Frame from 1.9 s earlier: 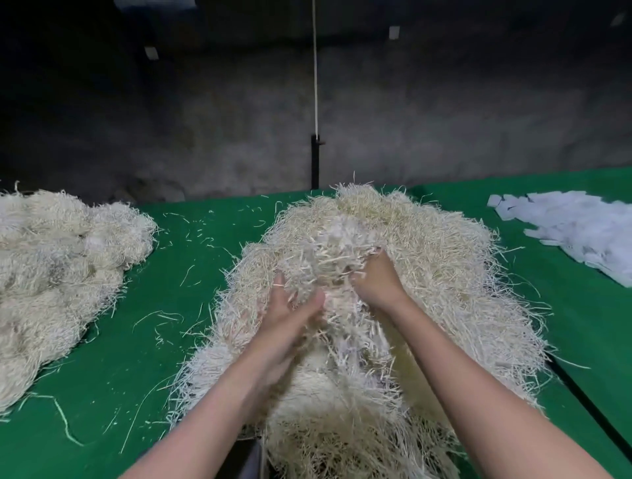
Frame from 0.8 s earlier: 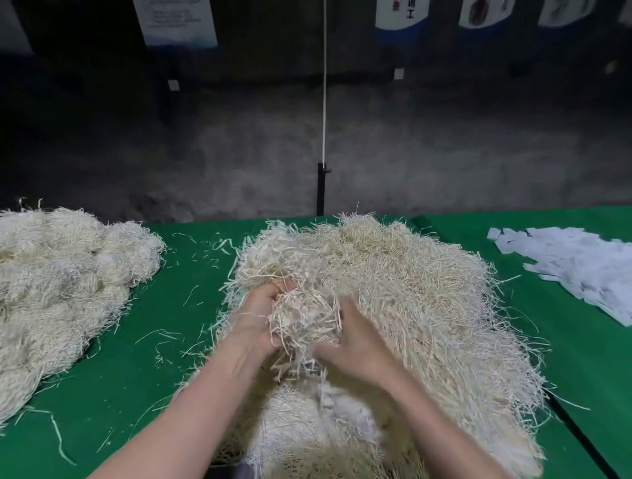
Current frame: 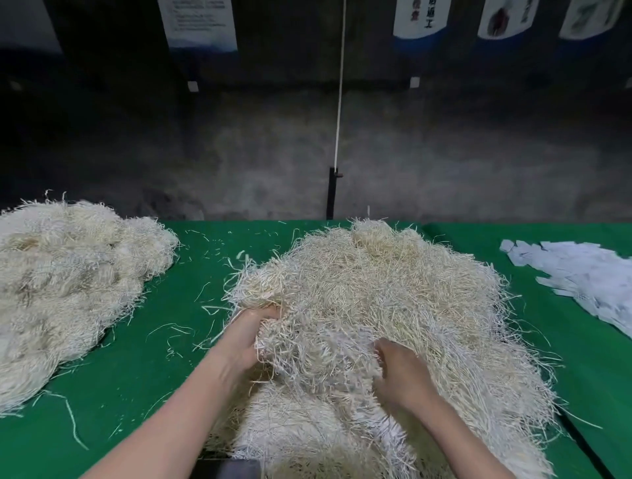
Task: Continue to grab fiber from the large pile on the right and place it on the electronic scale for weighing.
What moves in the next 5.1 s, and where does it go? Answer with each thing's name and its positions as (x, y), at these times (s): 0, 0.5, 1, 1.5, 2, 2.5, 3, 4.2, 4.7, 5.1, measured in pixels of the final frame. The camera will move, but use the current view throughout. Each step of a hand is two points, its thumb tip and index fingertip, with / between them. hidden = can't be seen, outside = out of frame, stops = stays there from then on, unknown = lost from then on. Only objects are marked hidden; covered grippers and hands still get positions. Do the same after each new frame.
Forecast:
pale fiber bundle: (278, 311) (262, 286) (228, 271) (329, 343) (295, 302) (245, 276) (267, 270) (245, 274) (258, 252) (262, 260)
left hand: (287, 317)/(281, 307) (278, 296)/(284, 290) (235, 285)/(231, 277) (339, 360)/(335, 344) (304, 289)/(304, 286) (255, 277)/(254, 270) (285, 266)/(290, 268) (258, 275)/(260, 277) (277, 257)/(278, 259) (278, 265)/(279, 262)
right hand: (371, 378)/(364, 349) (351, 397)/(350, 386) (364, 377)/(374, 347) (356, 359)/(357, 324) (333, 370)/(328, 347) (371, 400)/(367, 375) (289, 349)/(283, 332) (349, 406)/(346, 385) (286, 342)/(287, 336) (311, 349)/(308, 364)

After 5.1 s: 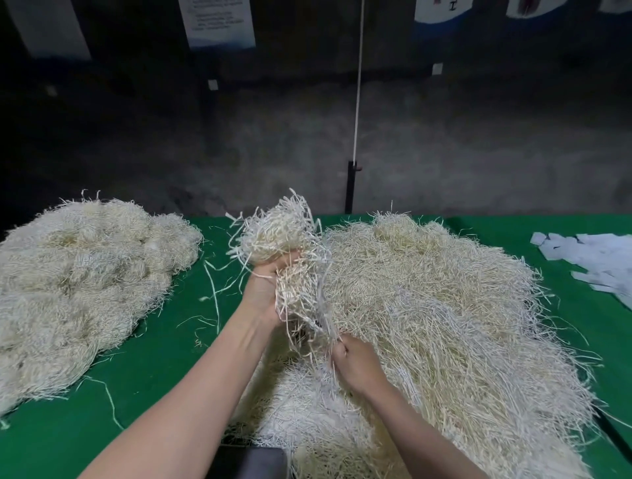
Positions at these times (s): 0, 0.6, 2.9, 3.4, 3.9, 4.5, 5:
pale fiber bundle: (286, 255) (296, 235) (299, 229) (282, 350) (241, 422) (174, 468) outside
left hand: (303, 260)/(304, 256) (309, 236)/(307, 238) unknown
right hand: (334, 343)/(331, 358) (353, 356)/(353, 352) (355, 364)/(342, 345) (276, 362)/(249, 380) (288, 381)/(263, 388) (168, 462)/(205, 402) outside/(241, 442)

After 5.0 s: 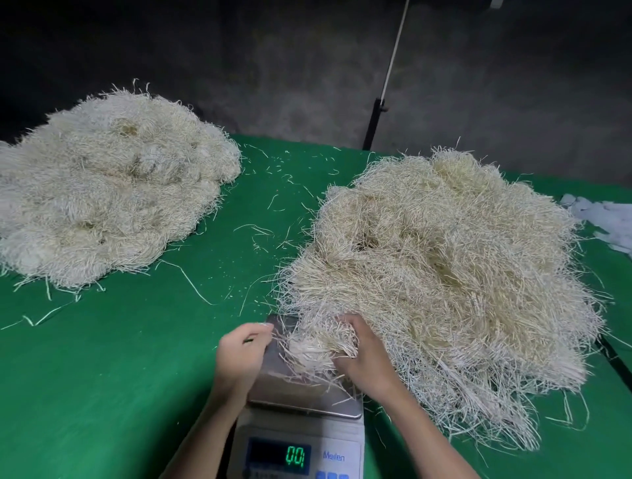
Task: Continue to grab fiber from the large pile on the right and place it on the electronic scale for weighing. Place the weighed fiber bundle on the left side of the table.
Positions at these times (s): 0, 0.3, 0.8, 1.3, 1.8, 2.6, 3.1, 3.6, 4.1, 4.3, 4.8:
pale fiber bundle: (316, 346) (311, 347) (309, 346) (305, 357) (305, 357) (309, 349) (312, 312) (361, 274) (388, 282) (361, 282) (383, 281)
left hand: (267, 334)/(275, 326) (302, 360)/(300, 298) (278, 359)/(294, 301) (268, 324)/(285, 294) (267, 315)/(284, 291) (286, 315)/(281, 288) (291, 304)/(259, 281) (325, 235)/(358, 255) (376, 249)/(390, 265) (354, 257)/(367, 266) (375, 240)/(381, 251)
right hand: (333, 358)/(336, 314) (329, 362)/(321, 312) (324, 359)/(333, 310) (351, 339)/(348, 298) (353, 332)/(349, 299) (302, 403)/(343, 296) (311, 320)/(322, 285) (366, 227)/(367, 228) (381, 238)/(374, 251) (371, 255)/(361, 277) (395, 233)/(385, 237)

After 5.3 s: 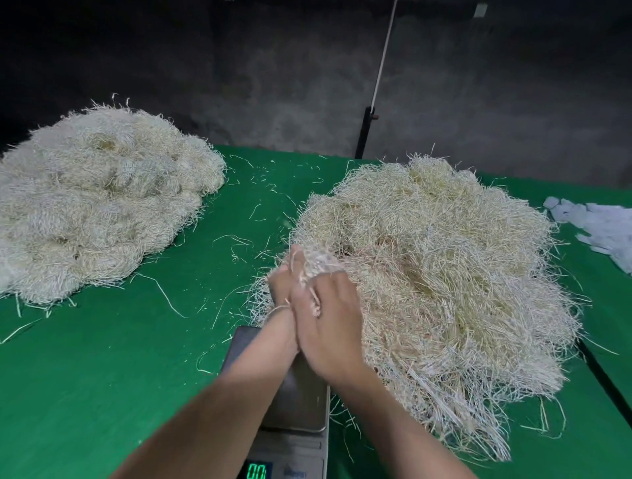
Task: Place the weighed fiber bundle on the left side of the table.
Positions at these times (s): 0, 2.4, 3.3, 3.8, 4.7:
pale fiber bundle: (312, 281) (346, 291) (330, 306) (332, 322) (331, 322)
left hand: (301, 252)/(312, 263) (318, 257)/(318, 258) (326, 262)/(340, 276) (350, 275)/(344, 281) (327, 289)/(334, 307)
right hand: (307, 280)/(306, 286) (368, 256)/(355, 255) (344, 266)/(335, 296) (336, 267)/(319, 276) (346, 290)/(334, 314)

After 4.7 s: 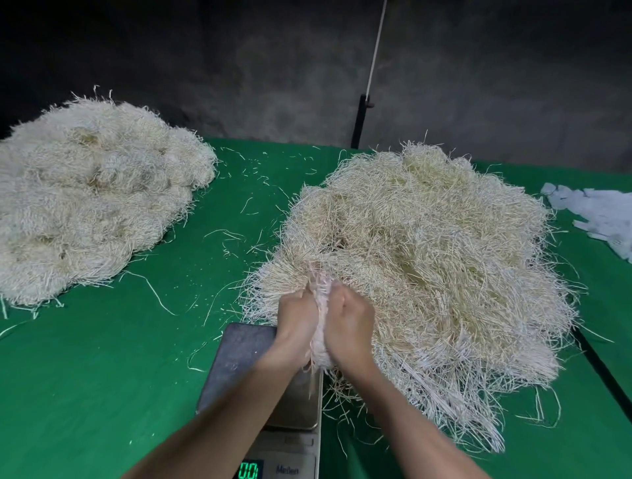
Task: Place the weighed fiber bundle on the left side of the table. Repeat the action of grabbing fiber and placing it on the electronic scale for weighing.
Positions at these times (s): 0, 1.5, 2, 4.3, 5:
pale fiber bundle: (320, 318) (307, 293) (244, 300) hidden hidden
left hand: (317, 284)/(323, 302) (278, 255)/(300, 278) (217, 286)/(211, 276) unknown
right hand: (335, 284)/(323, 310) (310, 279)/(329, 263) (257, 273)/(262, 255) unknown

